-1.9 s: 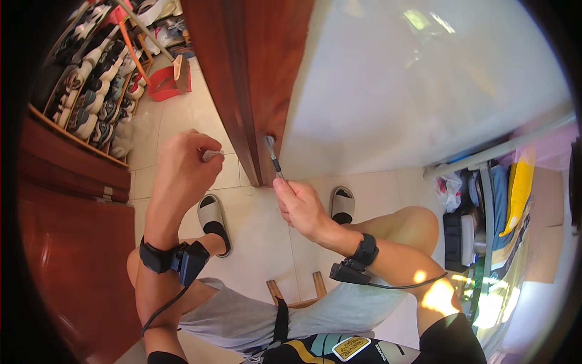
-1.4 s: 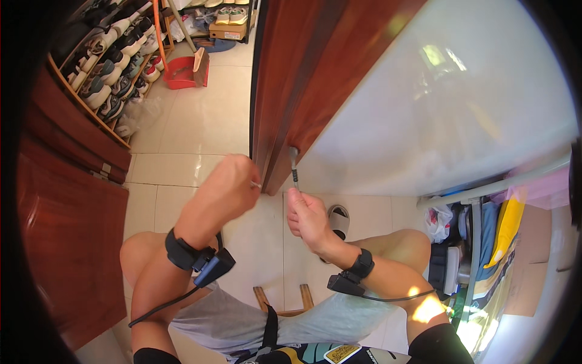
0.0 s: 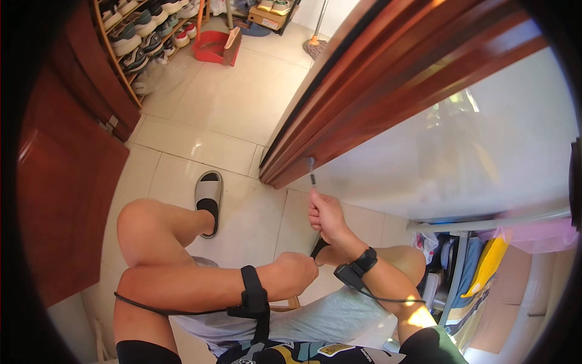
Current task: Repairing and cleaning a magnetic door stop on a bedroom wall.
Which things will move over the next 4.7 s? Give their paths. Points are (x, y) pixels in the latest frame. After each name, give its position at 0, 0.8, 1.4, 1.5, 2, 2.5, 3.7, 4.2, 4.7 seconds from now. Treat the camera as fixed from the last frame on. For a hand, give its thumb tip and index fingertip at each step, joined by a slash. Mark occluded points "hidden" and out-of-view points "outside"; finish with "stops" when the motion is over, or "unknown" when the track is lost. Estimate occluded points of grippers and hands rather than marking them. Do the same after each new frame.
small gray cleaning brush: (313, 179) (315, 181) (341, 169) (323, 177) (302, 193) (270, 200) (268, 191) stops
left hand: (299, 278)/(299, 274) (298, 288)/(298, 280) (293, 298)/(290, 289) (294, 298)/(292, 288) (297, 306)/(299, 299) (282, 303)/(290, 293) (269, 273)/(275, 273) stops
right hand: (314, 189)/(317, 208) (314, 192)/(316, 209) (337, 190)/(330, 200) (322, 196)/(321, 203) (313, 208)/(314, 209) (274, 207)/(273, 204) (270, 199)/(270, 190) (270, 201)/(269, 192) (271, 196)/(270, 189)

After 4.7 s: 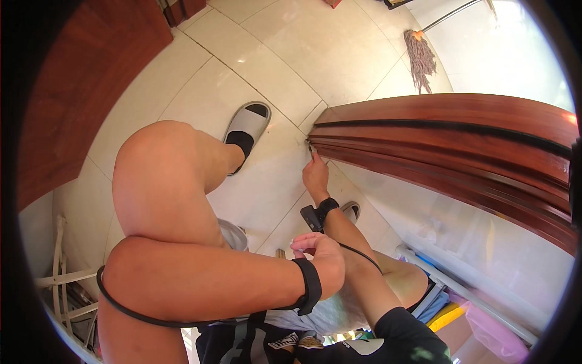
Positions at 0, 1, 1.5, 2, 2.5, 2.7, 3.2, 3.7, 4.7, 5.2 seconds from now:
small gray cleaning brush: (311, 153) (314, 156) (314, 156) (310, 159) (268, 192) hidden hidden hidden hidden (253, 209)
small white tissue wad: hidden hidden hidden hidden hidden hidden (544, 198) (495, 178) (526, 178) (451, 175)
left hand: (295, 254)/(297, 256) (297, 254)/(300, 256) (297, 260)/(299, 257) (300, 254)/(303, 255) (324, 260)/(328, 248) (422, 210)/(426, 208) (532, 197)/(548, 207) (484, 183)/(497, 186) (514, 178)/(528, 185) (441, 182)/(451, 180)
right hand: (313, 161)/(314, 153) (312, 166)/(315, 157) (315, 164)/(317, 156) (308, 172)/(309, 161) (276, 210)/(275, 200) (280, 212)/(280, 202) (267, 211)/(265, 200) (264, 215)/(262, 207) (259, 219)/(257, 213) (254, 216)/(253, 208)

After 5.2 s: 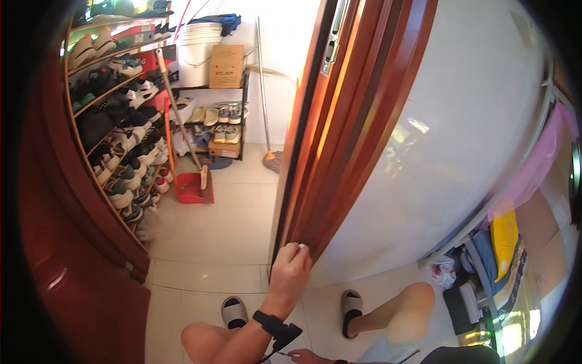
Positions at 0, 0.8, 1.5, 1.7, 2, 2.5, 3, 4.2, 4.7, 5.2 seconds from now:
small gray cleaning brush: (285, 355) (279, 354) (280, 355) (278, 354) (280, 353) (283, 351) (282, 351) (315, 267) (315, 260) (318, 264)
small white tissue wad: (302, 247) (291, 260) (292, 251) (292, 253) (285, 267) hidden hidden (275, 248) (280, 250) (281, 250)
left hand: (303, 255)/(303, 249) (291, 267)/(293, 263) (296, 259)/(296, 254) (293, 258)/(294, 256) (287, 271)/(288, 270) (298, 266)/(297, 264) (288, 273)/(288, 270) (279, 248)/(280, 246) (286, 251)/(286, 248) (287, 251)/(287, 248)
right hand: (288, 358)/(285, 354) (283, 358)/(279, 355) (285, 358)/(281, 355) (284, 358)/(280, 355) (285, 357)/(281, 354) (287, 355)/(283, 352) (287, 355)/(282, 351) (316, 296)/(317, 280) (317, 288)/(317, 270) (319, 292)/(319, 275)

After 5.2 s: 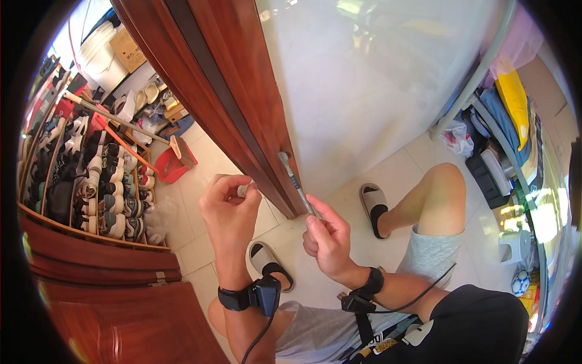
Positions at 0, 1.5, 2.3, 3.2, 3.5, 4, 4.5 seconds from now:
small gray cleaning brush: (296, 184) (318, 169) (336, 172) (325, 188) (314, 201) (319, 199) (307, 242)
small white tissue wad: (244, 189) (279, 167) (310, 178) (295, 155) (265, 136) (304, 190) (279, 158)
left hand: (252, 187)/(250, 183) (287, 170)/(282, 159) (314, 182)/(313, 181) (297, 163)/(299, 156) (271, 142)/(270, 135) (306, 195)/(305, 190) (284, 164)/(283, 160)
right hand: (311, 219)/(305, 197) (333, 204)/(323, 181) (347, 203)/(340, 185) (335, 214)/(329, 199) (326, 227)/(320, 212) (326, 221)/(322, 210) (313, 255)/(311, 247)

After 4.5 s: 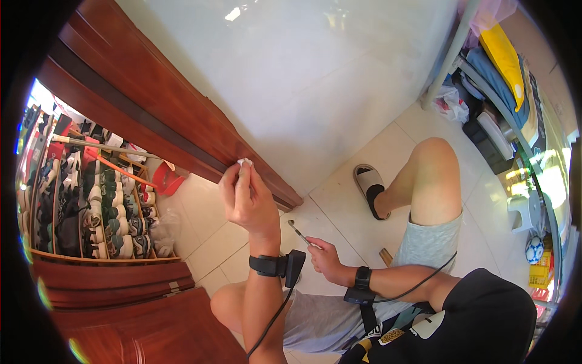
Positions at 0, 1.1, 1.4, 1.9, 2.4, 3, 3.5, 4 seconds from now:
small white tissue wad: (245, 162) (254, 173) (257, 176) (250, 172) (242, 168) (292, 184) (277, 180) (269, 169)
left hand: (251, 166)/(248, 163) (289, 197)/(288, 199) (264, 179)/(263, 178) (295, 205)/(296, 203) (247, 171)/(245, 172) (295, 189)/(294, 190) (280, 185)/(281, 183) (274, 176)/(273, 173)

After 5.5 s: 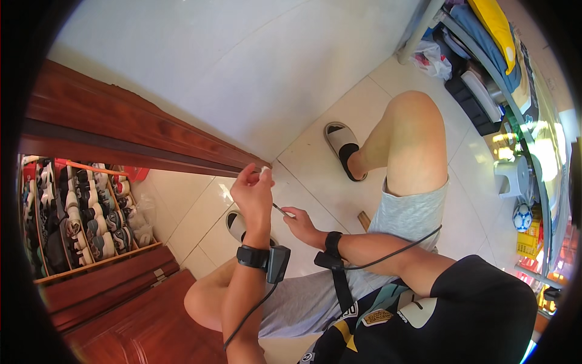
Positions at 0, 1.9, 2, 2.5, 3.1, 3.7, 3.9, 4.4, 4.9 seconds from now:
small gray cleaning brush: (281, 209) (278, 208) (277, 209) (276, 209) (279, 207) (277, 207) (277, 206) (278, 206) (268, 199)
small white tissue wad: (265, 171) (202, 158) (202, 158) (189, 152) (252, 165) (223, 160) (228, 163) (237, 161) (248, 175)
left hand: (264, 170)/(255, 166) (206, 157)/(198, 156) (205, 157)/(196, 156) (196, 151)/(197, 166) (253, 172)/(254, 173) (228, 161)/(228, 172) (232, 164)/(233, 172) (242, 167)/(243, 170) (248, 183)/(245, 193)

